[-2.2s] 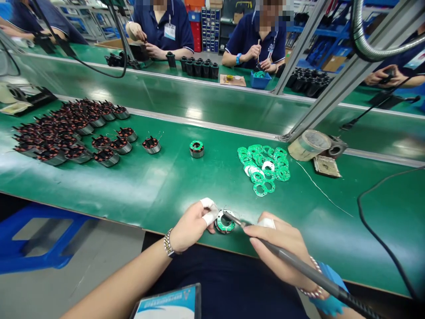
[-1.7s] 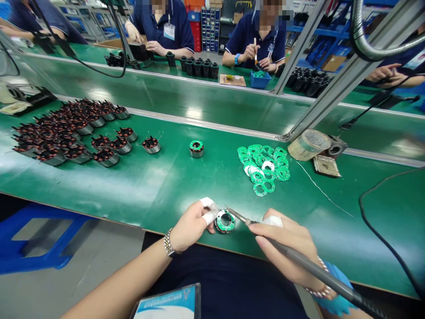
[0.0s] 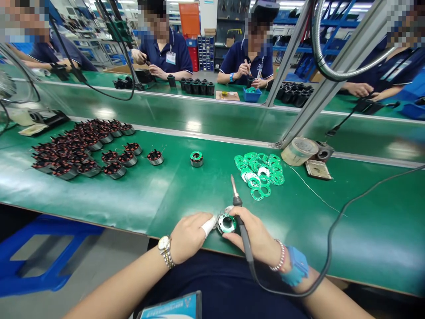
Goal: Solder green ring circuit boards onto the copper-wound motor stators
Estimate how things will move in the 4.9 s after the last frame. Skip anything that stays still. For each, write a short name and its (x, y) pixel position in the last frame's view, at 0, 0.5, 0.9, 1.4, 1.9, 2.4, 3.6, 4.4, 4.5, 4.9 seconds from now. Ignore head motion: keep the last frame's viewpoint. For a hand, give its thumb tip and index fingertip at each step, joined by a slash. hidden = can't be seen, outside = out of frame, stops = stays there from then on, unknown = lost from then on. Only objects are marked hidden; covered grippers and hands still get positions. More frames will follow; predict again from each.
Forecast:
soldering iron: (243, 230) (243, 233) (249, 233) (248, 234) (247, 231) (247, 234) (277, 208) (287, 193) (273, 198) (261, 209)
stator with green ring board: (226, 224) (226, 223) (228, 225) (228, 227) (226, 219) (229, 228) (217, 157) (231, 117) (232, 113) (191, 127)
stator with green ring board: (197, 159) (197, 159) (197, 159) (197, 159) (197, 159) (197, 159) (209, 149) (229, 112) (231, 108) (188, 122)
green ring circuit board: (257, 194) (257, 194) (257, 194) (257, 194) (257, 194) (257, 194) (257, 194) (257, 194) (258, 194) (250, 188)
left hand: (211, 225)/(217, 222) (216, 236)/(222, 220) (212, 230)/(216, 216) (213, 224)/(218, 223) (214, 235)/(220, 220) (217, 229)/(224, 222) (206, 178)/(201, 152) (222, 128)/(216, 112) (218, 128)/(213, 113) (168, 149)/(163, 140)
right hand: (228, 236)/(229, 217) (226, 234)/(229, 217) (231, 235)/(233, 215) (230, 236)/(231, 218) (232, 229)/(231, 216) (231, 239)/(231, 220) (257, 203)/(265, 190) (271, 189)/(275, 180) (263, 195)/(261, 186) (254, 201)/(248, 197)

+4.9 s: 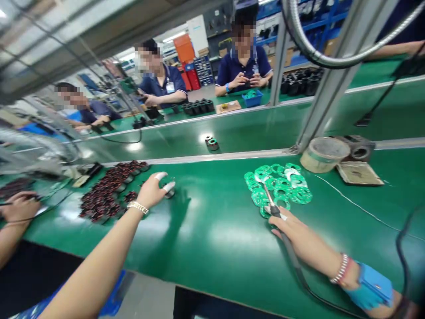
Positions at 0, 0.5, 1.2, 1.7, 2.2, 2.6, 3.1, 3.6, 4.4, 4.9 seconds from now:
soldering iron: (285, 239) (275, 250) (269, 270) (275, 291) (273, 291) (319, 296) (318, 283) (318, 284) (302, 288) (302, 272)
copper-wound stator: (169, 190) (197, 220) (221, 250) (232, 279) (238, 284) (231, 265) (233, 263) (233, 263) (234, 262) (239, 253)
green ring circuit board: (267, 211) (264, 237) (252, 253) (249, 260) (251, 261) (253, 256) (253, 256) (253, 256) (254, 255) (267, 256)
left hand: (174, 183)/(168, 175) (201, 232)/(193, 222) (231, 269)/(219, 241) (232, 305)/(231, 271) (239, 306)/(245, 275) (232, 288)/(230, 258) (232, 281)/(232, 253) (232, 281)/(232, 253) (232, 281)/(233, 253) (243, 272)/(240, 241)
right hand: (274, 230)/(266, 224) (263, 251)/(258, 239) (253, 266)/(248, 249) (251, 277)/(247, 262) (258, 277)/(248, 270) (279, 277)/(268, 264) (284, 274)/(275, 270) (284, 276)/(275, 273) (277, 272)/(266, 266) (267, 256)/(267, 243)

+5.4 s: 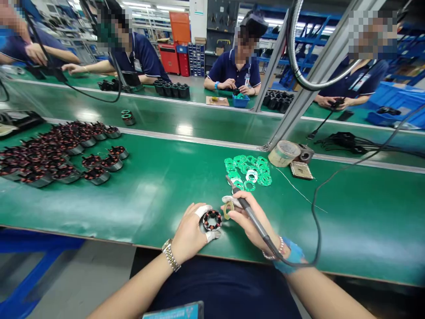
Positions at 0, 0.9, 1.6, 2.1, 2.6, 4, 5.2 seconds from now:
soldering iron: (254, 219) (231, 229) (230, 226) (228, 226) (255, 235) (237, 232) (223, 234)
green ring circuit board: (228, 209) (215, 221) (213, 222) (211, 224) (214, 221) (214, 222) (211, 225)
left hand: (219, 232)/(214, 211) (216, 231)/(214, 211) (201, 227)/(206, 219) (211, 218)/(206, 220) (208, 214)/(205, 217) (206, 215)/(205, 213) (207, 223)/(205, 227)
right hand: (230, 215)/(233, 200) (212, 234)/(211, 213) (212, 234)/(212, 213) (215, 214)/(210, 209) (234, 223)/(231, 221) (217, 231)/(214, 214) (214, 222)/(208, 210)

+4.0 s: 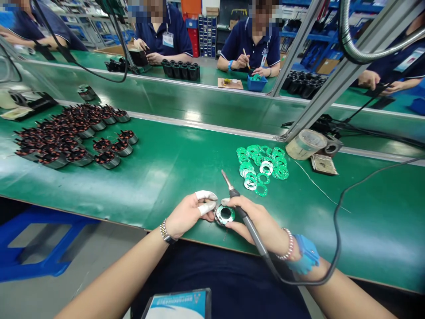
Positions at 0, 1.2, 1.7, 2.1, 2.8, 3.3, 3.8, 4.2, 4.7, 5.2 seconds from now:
soldering iron: (250, 227) (236, 229) (280, 238) (279, 239) (248, 224) (245, 233) (244, 226) (272, 236) (281, 250) (286, 252)
copper-wound stator: (224, 216) (221, 219) (225, 219) (225, 218) (224, 219) (227, 221) stops
left hand: (217, 207)/(216, 204) (219, 215)/(216, 218) (219, 213)/(215, 218) (218, 214)/(215, 218) (217, 212)/(216, 214) (224, 224)/(221, 224) (223, 220)/(220, 222) (217, 218)/(215, 220) (216, 219)/(215, 221) (213, 218)/(213, 221)
right hand: (229, 224)/(226, 206) (225, 214)/(220, 202) (256, 230)/(246, 224) (253, 232)/(242, 228) (232, 224)/(223, 217) (228, 226)/(228, 211) (227, 216)/(223, 210) (248, 225)/(241, 219) (256, 240)/(242, 234) (258, 240)/(246, 232)

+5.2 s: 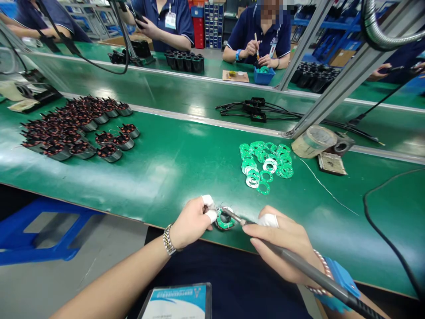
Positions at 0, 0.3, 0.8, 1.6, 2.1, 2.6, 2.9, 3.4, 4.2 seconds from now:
soldering iron: (287, 254) (252, 234) (245, 230) (244, 231) (251, 233) (251, 230) (251, 230) (248, 230) (246, 230)
left hand: (213, 215)/(212, 217) (214, 215)/(214, 216) (214, 215)/(214, 215) (207, 226)/(219, 217) (212, 224)/(218, 211) (214, 218)/(224, 216) (216, 219)/(221, 222) (212, 229)/(219, 216) (218, 230)/(222, 213)
right hand: (258, 240)/(245, 231) (231, 235)/(233, 214) (225, 232)/(227, 212) (225, 230)/(228, 213) (231, 235)/(233, 213) (232, 236)/(232, 215) (232, 234)/(232, 214) (231, 232)/(232, 210) (226, 232)/(227, 211)

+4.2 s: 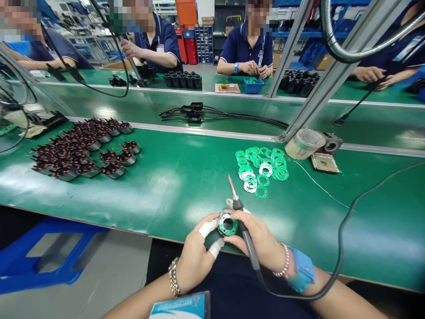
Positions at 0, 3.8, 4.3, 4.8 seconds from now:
soldering iron: (246, 234) hidden hidden (237, 194)
copper-wound stator: (228, 226) (200, 147) stops
green ring circuit board: (228, 224) (199, 143) stops
bunch of copper-wound stators: (74, 146) (91, 154) (105, 164) (120, 162)
left hand: (219, 236)/(222, 219) (132, 128)/(134, 126) (77, 141)/(69, 142) (105, 138)/(105, 137)

